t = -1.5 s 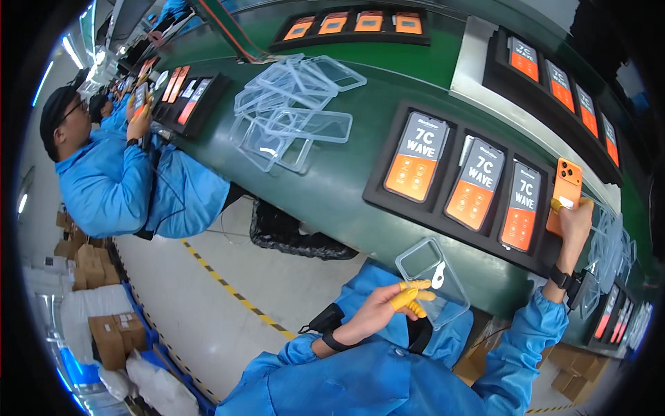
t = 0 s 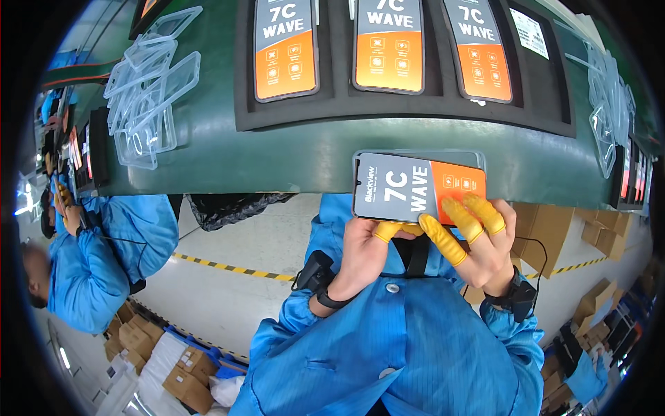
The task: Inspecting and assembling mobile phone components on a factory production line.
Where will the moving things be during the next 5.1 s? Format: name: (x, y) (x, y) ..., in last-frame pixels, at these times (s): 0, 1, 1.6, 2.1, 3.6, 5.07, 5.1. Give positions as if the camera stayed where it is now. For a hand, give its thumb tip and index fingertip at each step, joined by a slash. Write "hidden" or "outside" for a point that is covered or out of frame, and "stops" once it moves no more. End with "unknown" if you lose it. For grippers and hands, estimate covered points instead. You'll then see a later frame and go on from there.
orange smartphone: (419, 190) (412, 186) (407, 186) (402, 195) (414, 189) (532, 123) (518, 135)
clear plastic phone case: (419, 182) (411, 183) (407, 185) (402, 193) (414, 189) (532, 123) (518, 135)
left hand: (398, 215)/(410, 209) (408, 217)/(419, 215) (412, 218)/(418, 211) (403, 220)/(409, 227) (378, 209)/(371, 219) (304, 177)/(356, 210) (305, 172)/(357, 207)
right hand: (446, 244)/(435, 215) (436, 231)/(425, 212) (451, 244)/(455, 229) (446, 220)/(433, 220) (458, 213)/(443, 214) (564, 175)/(584, 165) (557, 188)/(575, 179)

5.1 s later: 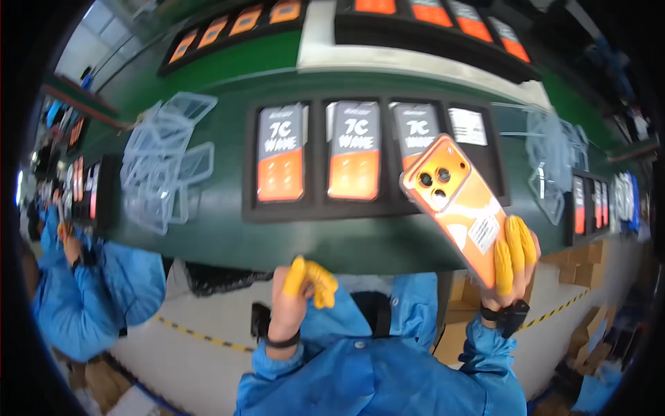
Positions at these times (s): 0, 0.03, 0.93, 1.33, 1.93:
orange smartphone: (460, 208) (450, 219) (481, 173) (495, 145) (475, 148)
clear plastic phone case: (460, 208) (450, 219) (481, 173) (495, 145) (475, 148)
left hand: (294, 258)/(330, 284) (294, 254)/(331, 281) (290, 252)/(318, 276) (279, 263)/(299, 268) (222, 235)/(239, 237)
right hand: (492, 239)/(504, 228) (487, 251)/(497, 241) (497, 219)/(507, 202) (508, 172)/(505, 163) (507, 181)/(504, 194)

